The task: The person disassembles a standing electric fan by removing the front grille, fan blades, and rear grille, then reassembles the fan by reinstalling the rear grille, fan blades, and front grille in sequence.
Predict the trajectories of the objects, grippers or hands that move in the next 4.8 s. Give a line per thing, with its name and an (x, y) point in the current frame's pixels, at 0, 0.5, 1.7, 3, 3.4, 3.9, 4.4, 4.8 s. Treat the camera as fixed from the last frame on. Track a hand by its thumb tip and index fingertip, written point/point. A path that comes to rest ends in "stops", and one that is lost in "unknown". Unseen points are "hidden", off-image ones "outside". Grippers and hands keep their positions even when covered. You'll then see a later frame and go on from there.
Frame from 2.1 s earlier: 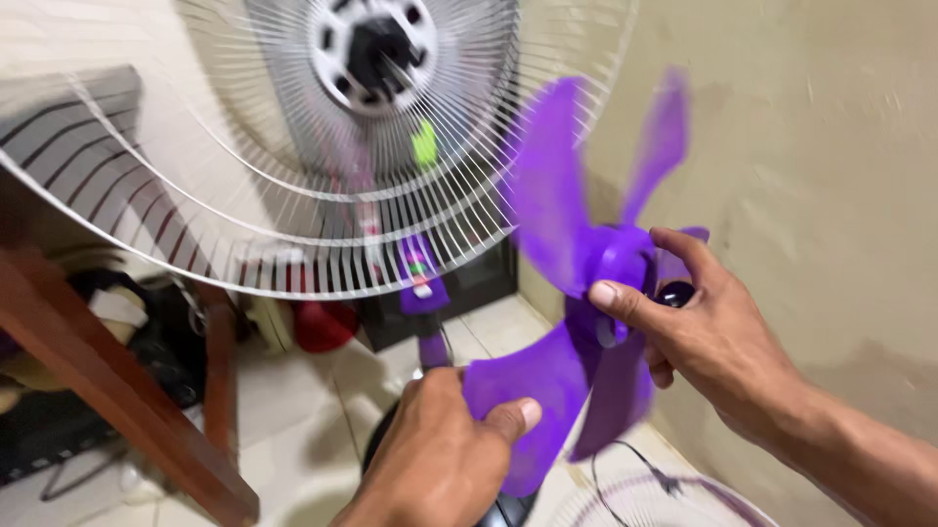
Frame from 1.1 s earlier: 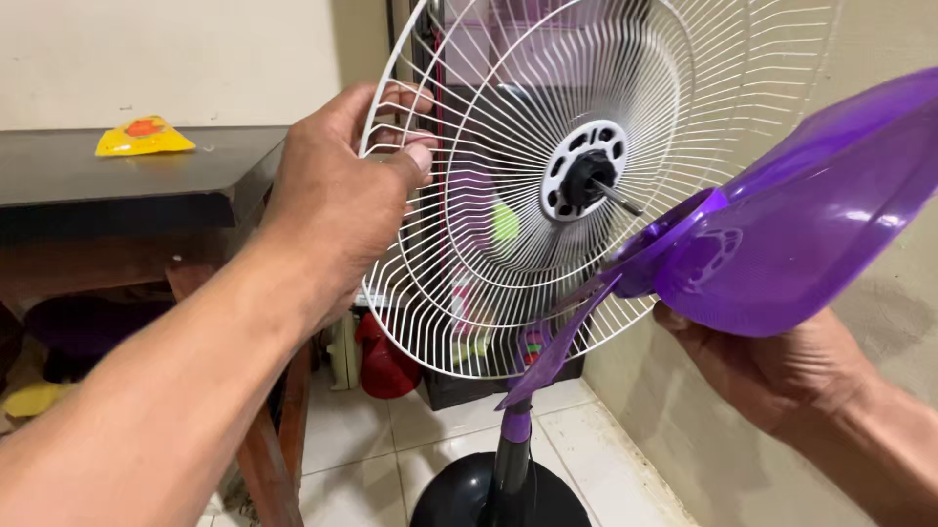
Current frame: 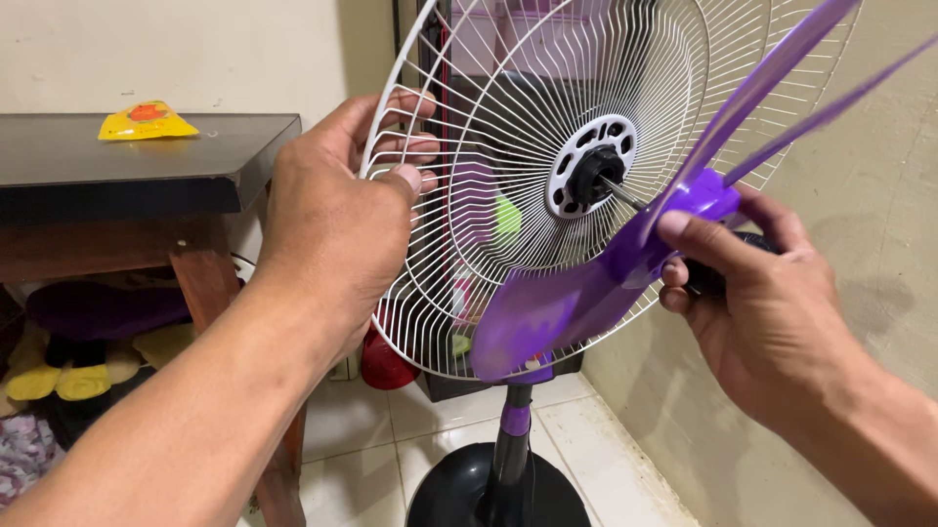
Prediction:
purple five-blade fan propeller: (682, 227) (664, 211) (628, 192) (628, 191) (623, 184) (616, 188) stops
black blade lock knob: (725, 263) (719, 251) (674, 250) (634, 207) (631, 201) stops
left hand: (420, 176)/(437, 111) (402, 171)/(431, 105) (587, 258)/(575, 227) (555, 293)/(592, 239) (533, 317)/(572, 266) (541, 311)/(524, 225) (533, 319)/(534, 232) (529, 313)/(538, 223)
right hand: (680, 226)/(705, 192) (695, 166)/(692, 187) (651, 175)/(634, 204) (653, 199)/(665, 197) (619, 209)/(651, 194) (614, 200)/(636, 192) (618, 203)/(639, 195) (621, 214)/(643, 197)

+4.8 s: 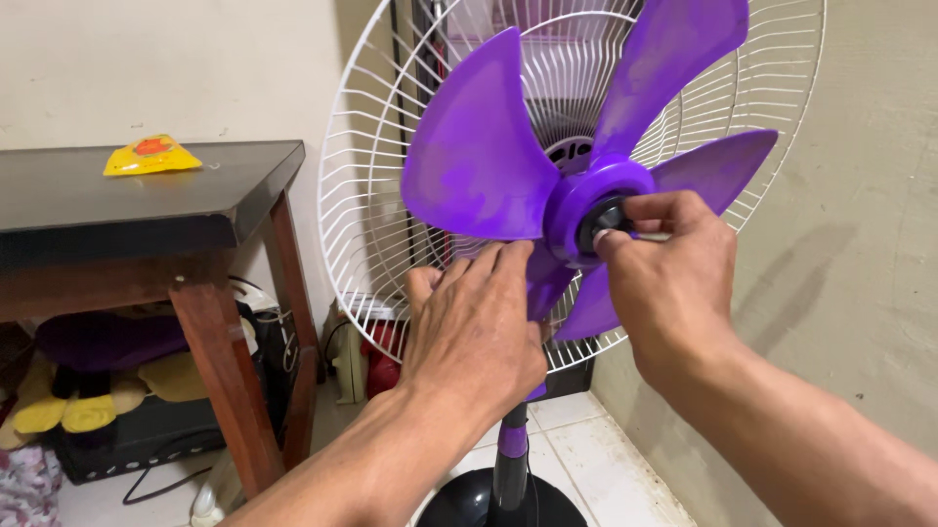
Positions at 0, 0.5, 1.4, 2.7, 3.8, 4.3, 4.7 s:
black blade lock knob: (605, 224) (604, 234) (610, 228) (602, 217) (599, 217) (602, 225) (593, 209)
left hand: (516, 331)/(523, 244) (519, 334)/(522, 250) (504, 324)/(516, 230) (479, 222)/(470, 218) (474, 228)/(485, 242) (477, 255)/(468, 250) outside/(467, 453)
right hand: (602, 234)/(624, 217) (630, 222)/(635, 202) (619, 212)/(627, 233) (614, 199)/(629, 214) (592, 233)/(624, 225) (598, 263)/(634, 212) (676, 504)/(683, 453)

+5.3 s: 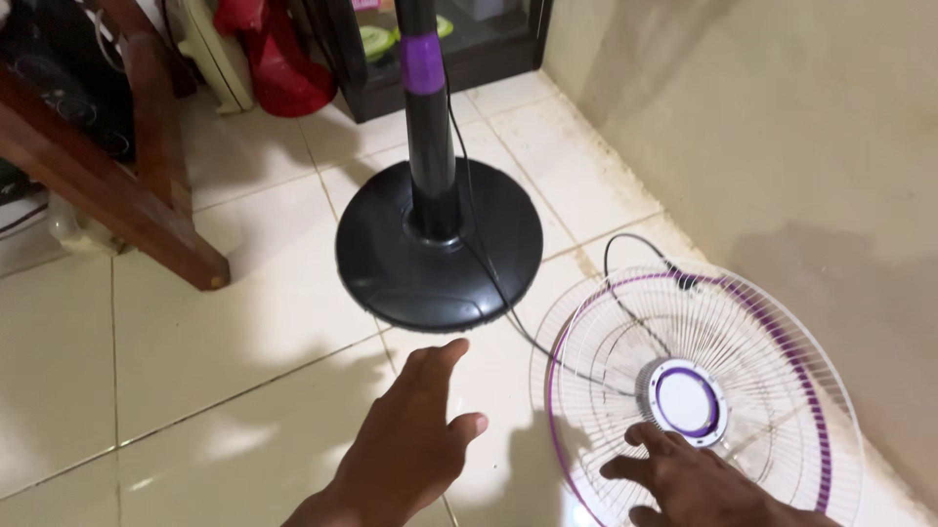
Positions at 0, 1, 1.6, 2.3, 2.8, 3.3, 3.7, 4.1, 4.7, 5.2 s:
white wire front grille: (684, 401) (678, 390) (439, 341) (428, 345) (434, 361) (431, 370) (424, 340) stops
purple plastic rim ring: (686, 417) (686, 417) (686, 417) (686, 417) (695, 435) (761, 412) (875, 213) (651, 247) outside outside
left hand: (481, 418)/(460, 342) outside/(490, 441) (431, 505)/(410, 498) outside outside outside outside/(309, 468) unknown
right hand: (632, 516)/(610, 474) (717, 504)/(656, 458) (648, 498)/(638, 424) outside/(628, 505) outside (719, 473)/(731, 459) outside unknown

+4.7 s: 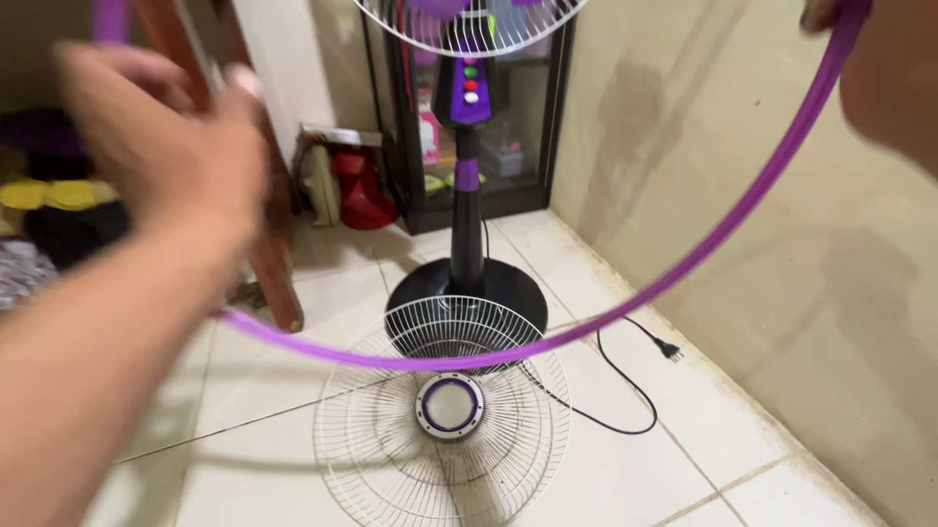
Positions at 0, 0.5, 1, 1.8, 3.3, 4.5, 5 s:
purple plastic rim ring: (476, 102) outside outside outside outside outside outside
left hand: (236, 101)/(193, 90) outside outside outside outside outside outside
right hand: outside/(804, 4) outside outside outside outside outside outside

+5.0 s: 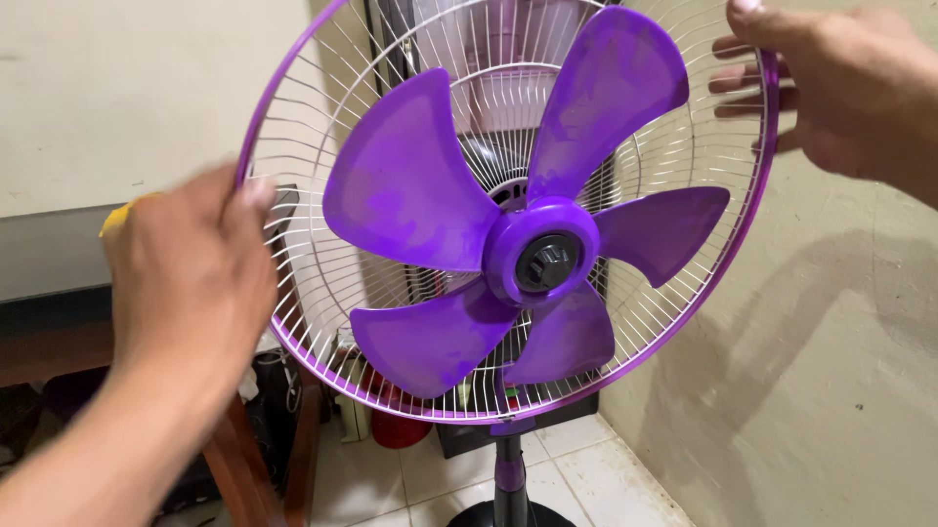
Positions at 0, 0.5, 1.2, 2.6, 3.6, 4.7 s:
purple plastic rim ring: (507, 168) (529, 229) (514, 180) (506, 204) (503, 232) (498, 254)
right hand: (736, 11)/(721, 56) outside/(699, 3) (752, 56)/(733, 55) (665, 335)/(664, 312) (605, 352)/(599, 339) (574, 380)/(564, 362)

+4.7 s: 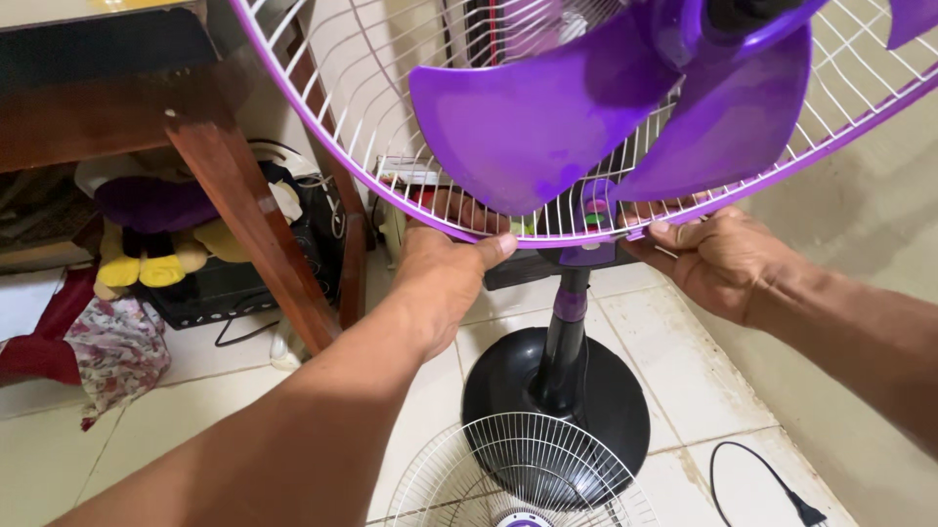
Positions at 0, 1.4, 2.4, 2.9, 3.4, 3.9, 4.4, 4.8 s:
white wire front grille: (520, 512) (520, 512) outside outside outside outside outside outside
left hand: (510, 243)/(497, 228) (523, 502)/(473, 413) outside outside outside outside outside unknown
right hand: (656, 220)/(645, 198) (623, 453)/(626, 390) outside outside outside outside outside unknown

